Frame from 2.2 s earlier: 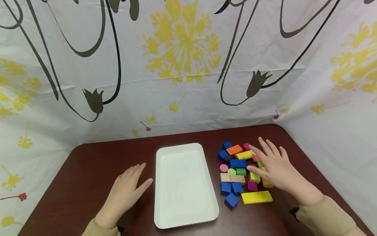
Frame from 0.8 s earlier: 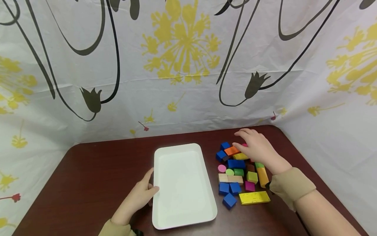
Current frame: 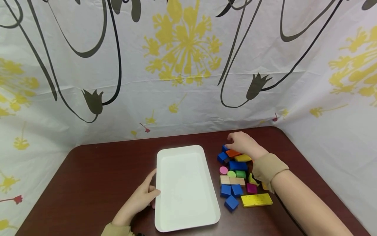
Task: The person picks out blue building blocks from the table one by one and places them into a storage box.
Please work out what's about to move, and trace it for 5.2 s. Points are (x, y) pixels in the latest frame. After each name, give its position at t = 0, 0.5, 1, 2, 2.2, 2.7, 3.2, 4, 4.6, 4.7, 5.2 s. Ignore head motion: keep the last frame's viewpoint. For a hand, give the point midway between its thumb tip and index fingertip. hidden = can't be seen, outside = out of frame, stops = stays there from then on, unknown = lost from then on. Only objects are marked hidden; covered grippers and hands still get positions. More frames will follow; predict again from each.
blue cube block: (226, 148) (226, 148) (226, 148) (202, 142) (191, 142) (170, 148) (168, 155) (170, 164) stops
right hand: (231, 144) (230, 148) (229, 148) (203, 142) (192, 143) (172, 148) (172, 156) (175, 164) (173, 161) (174, 159) (188, 144)

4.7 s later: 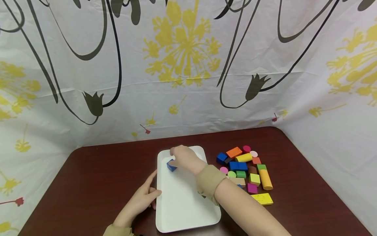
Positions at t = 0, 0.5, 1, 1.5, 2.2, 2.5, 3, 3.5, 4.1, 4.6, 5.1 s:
blue cube block: (221, 159) (221, 159) (221, 159) (221, 159) (219, 158) (219, 158) (219, 156) (215, 150) (201, 148) (189, 150) (187, 156)
right hand: (174, 159) (188, 144) (210, 141) (220, 153) (222, 157) (222, 157) (222, 155) (217, 149) (203, 146) (190, 149) (189, 155)

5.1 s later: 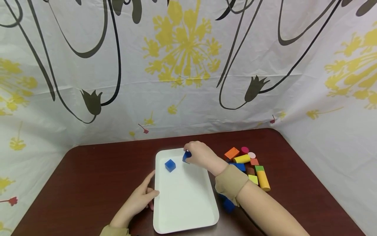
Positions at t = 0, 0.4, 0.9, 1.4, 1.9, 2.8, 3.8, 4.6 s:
blue cube block: (187, 157) (186, 158) (183, 161) (183, 164) stops
right hand: (188, 156) (187, 157) (186, 160) (185, 163) (185, 161) (200, 150) (231, 159) (235, 166)

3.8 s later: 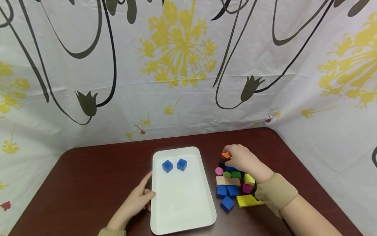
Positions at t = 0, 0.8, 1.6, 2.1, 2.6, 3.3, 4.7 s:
blue cube block: (229, 168) (228, 166) (228, 165) (227, 161) (217, 157) (192, 155) (166, 173)
right hand: (228, 158) (232, 165) (232, 166) (230, 162) (219, 157) (194, 156) (170, 174)

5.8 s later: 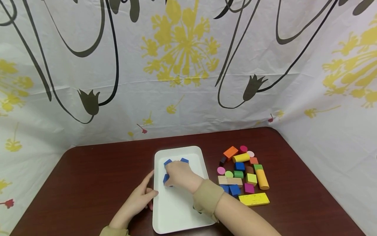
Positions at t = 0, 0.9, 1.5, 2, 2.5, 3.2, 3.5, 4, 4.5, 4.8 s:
right hand: (171, 181) (170, 182) (171, 172) (181, 163) (196, 158) (213, 170) (217, 175) (221, 188) (222, 194) (222, 194)

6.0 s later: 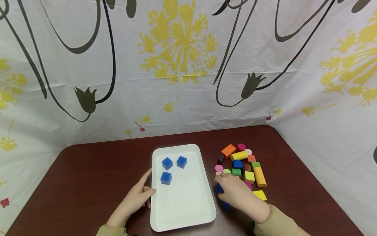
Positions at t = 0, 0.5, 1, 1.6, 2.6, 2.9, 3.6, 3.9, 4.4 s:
blue cube block: (220, 189) (219, 185) (214, 178) (196, 174) (170, 174) (170, 175) (173, 177) stops
right hand: (219, 192) (219, 186) (214, 179) (196, 174) (172, 176) (171, 176) (176, 177) stops

